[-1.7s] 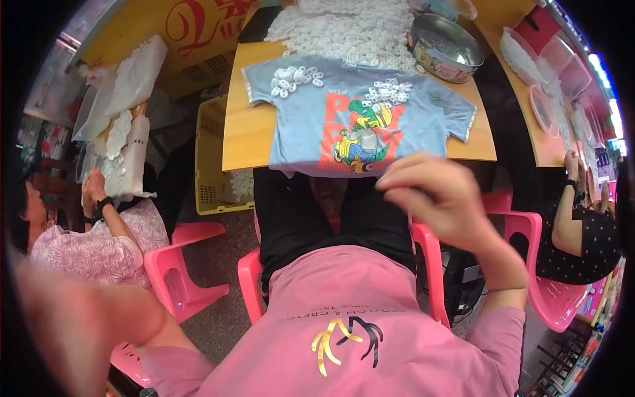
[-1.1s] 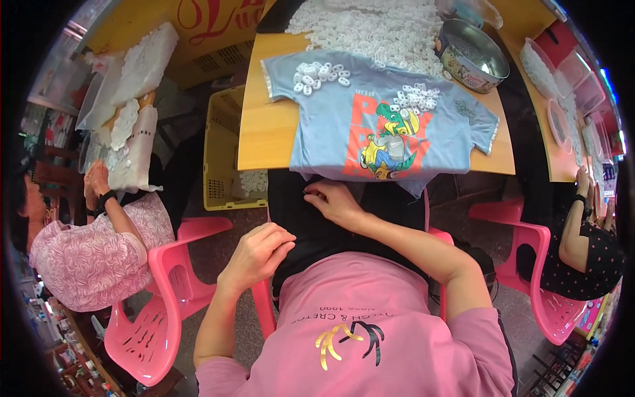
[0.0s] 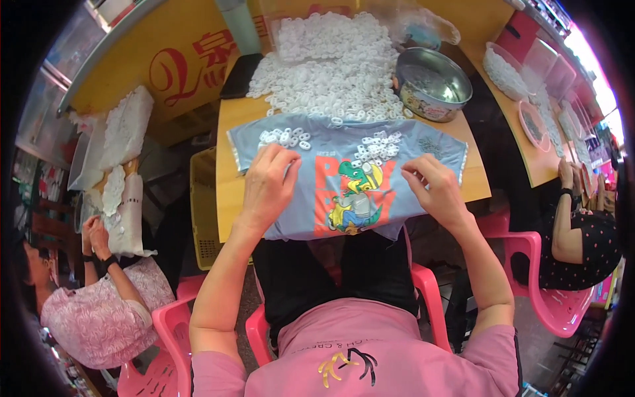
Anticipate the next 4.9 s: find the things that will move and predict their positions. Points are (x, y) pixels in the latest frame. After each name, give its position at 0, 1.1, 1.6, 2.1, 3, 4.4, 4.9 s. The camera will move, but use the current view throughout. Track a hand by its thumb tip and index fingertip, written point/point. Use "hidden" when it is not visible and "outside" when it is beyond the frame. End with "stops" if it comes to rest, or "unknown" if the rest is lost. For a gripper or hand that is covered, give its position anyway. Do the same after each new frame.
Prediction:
white plastic cord-lock plunger: hidden (370, 167) (373, 208) (358, 202) (362, 195) stops
left hand: (296, 163)/(294, 160) (364, 169)/(365, 165) (369, 212)/(369, 207) (353, 201)/(354, 199) (357, 196)/(357, 192) (361, 194)/(358, 192) (362, 194)/(361, 194)
right hand: (409, 174)/(410, 170) (378, 177)/(380, 170) (381, 214)/(382, 212) (408, 178)/(409, 174) (390, 177)/(384, 170) (369, 188)/(366, 190) (378, 195)/(380, 187)

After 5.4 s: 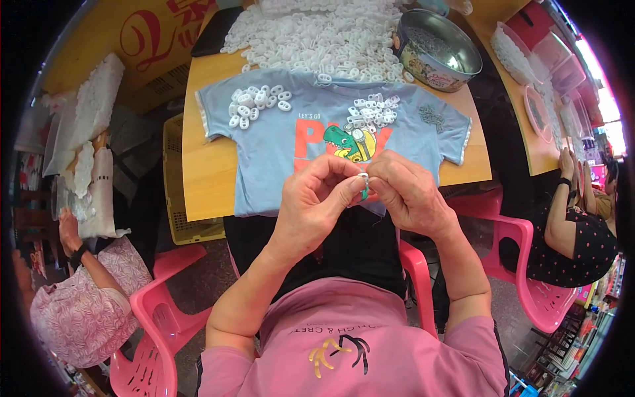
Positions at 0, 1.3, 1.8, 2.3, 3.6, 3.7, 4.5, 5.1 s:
white plastic cord-lock plunger: (363, 177) (294, 151) (320, 155) (320, 155) (325, 159) (325, 159) (323, 176) hidden
white oval cord-lock shell: hidden (310, 138) (340, 144) (337, 144) (333, 159) (333, 159) (328, 169) (250, 216)
left hand: (362, 181)/(359, 174) (292, 157)/(294, 153) (317, 161)/(317, 157) (319, 163)/(317, 157) (324, 165)/(321, 162) (325, 165)/(322, 162) (319, 176)/(333, 158) (247, 230)/(276, 212)
right hand: (372, 182)/(373, 178) (319, 138)/(312, 130) (354, 147)/(343, 136) (349, 152)/(342, 135) (344, 160)/(331, 144) (344, 161)/(331, 145) (341, 172)/(340, 121) (263, 224)/(270, 151)

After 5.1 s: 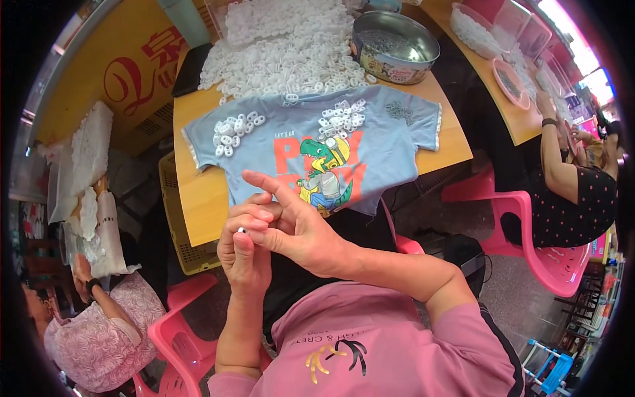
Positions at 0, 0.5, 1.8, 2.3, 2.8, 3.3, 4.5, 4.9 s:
white plastic cord-lock plunger: hidden hidden (372, 172) (367, 174) (367, 173) (367, 174) (360, 163) (364, 165)
left hand: (239, 242)/(264, 224) (209, 243)/(216, 242) (365, 172)/(368, 168) (361, 170)/(363, 169) (361, 169)/(363, 170) (360, 169)/(363, 170) (360, 165)/(358, 161) (363, 168)/(361, 165)
right hand: (253, 235)/(251, 172) (351, 138)/(354, 133) (382, 170)/(379, 172) (399, 126)/(399, 121) (391, 110)/(391, 106) (383, 97)/(385, 94) (381, 138)/(376, 129) (373, 159)/(369, 157)

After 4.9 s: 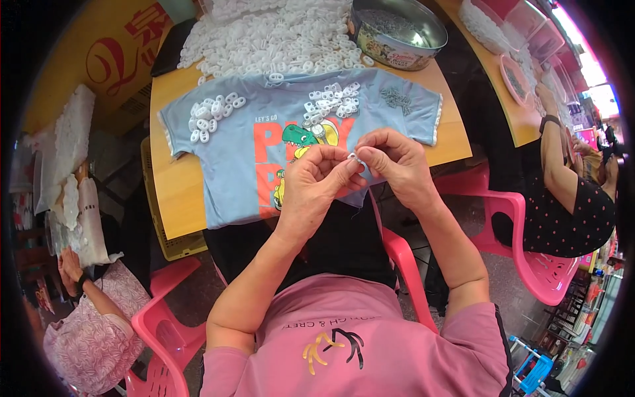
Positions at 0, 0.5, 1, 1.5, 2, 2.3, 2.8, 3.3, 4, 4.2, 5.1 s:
left hand: (352, 160)/(349, 156) (352, 160)/(350, 158) (351, 158)/(349, 153) (351, 156)/(349, 154) (351, 155)/(349, 154) (347, 152)/(346, 150) (348, 154)/(348, 153) (351, 158)/(351, 152) (354, 156)/(355, 155) (352, 154)/(352, 153) (357, 145)/(357, 140)
right hand: (364, 151)/(360, 147) (358, 152)/(356, 150) (364, 153)/(357, 149) (365, 146)/(358, 146) (358, 151)/(358, 151) (361, 146)/(354, 146) (360, 151)/(365, 146) (356, 151)/(365, 153) (358, 150)/(364, 150) (354, 149)/(361, 150) (251, 100)/(251, 93)

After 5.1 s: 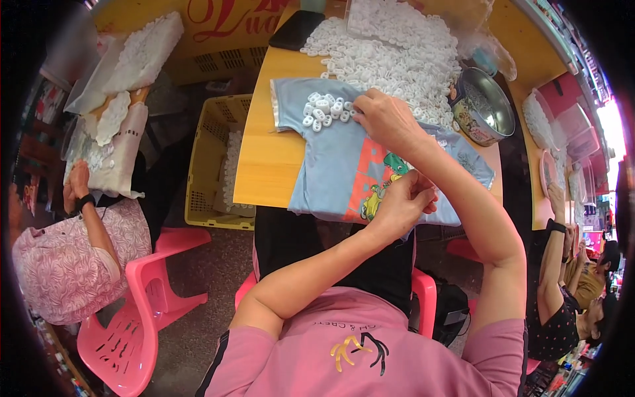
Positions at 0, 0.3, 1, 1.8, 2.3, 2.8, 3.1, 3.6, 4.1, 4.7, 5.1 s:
white plastic cord-lock plunger: hidden hidden hidden (423, 179) (424, 181) (427, 184) (425, 184) (427, 183) (427, 184) (426, 184) (440, 192)
white oval cord-lock shell: hidden hidden hidden (441, 172) (440, 178) (439, 176) (439, 180) (437, 180) (436, 182) (430, 182) (444, 187)
left hand: (434, 188)/(434, 184) (435, 188)/(435, 186) (433, 189)/(430, 189) (421, 181)/(421, 176) (421, 182)/(422, 178) (424, 183)/(426, 179) (423, 183)/(424, 180) (427, 186)/(423, 183) (428, 186)/(424, 183) (426, 185)/(424, 185) (436, 193)/(439, 184)
right hand: (360, 114)/(361, 108) (360, 118)/(360, 111) (354, 122)/(355, 115) (451, 174)/(440, 164) (444, 184)/(435, 172) (450, 178)/(438, 175) (446, 183)/(438, 179) (447, 185)/(440, 177) (443, 188)/(440, 179) (434, 190)/(434, 180) (456, 191)/(450, 171)

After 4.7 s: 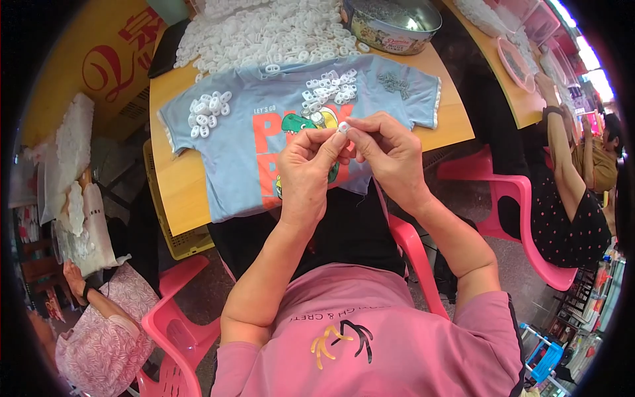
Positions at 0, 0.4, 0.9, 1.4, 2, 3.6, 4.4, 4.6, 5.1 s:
white oval cord-lock shell: (344, 127) (351, 129) (301, 180) (132, 193) hidden hidden hidden hidden hidden
white plastic cord-lock plunger: hidden hidden hidden hidden hidden (344, 128) (354, 136) (355, 136) hidden
left hand: (340, 133)/(340, 133) (339, 142)/(345, 127) (301, 195)/(330, 170) (136, 188)/(131, 170) (141, 218)/(129, 213) (342, 131)/(343, 128) (349, 139)/(350, 136) (349, 138)/(350, 135) unknown
right hand: (353, 134)/(348, 122) (366, 126)/(354, 105) (315, 180)/(313, 116) (303, 158)/(288, 134) (326, 95)/(325, 87) (355, 132)/(351, 125) (385, 90)/(388, 85) (383, 94)/(385, 88) (384, 90)/(379, 82)

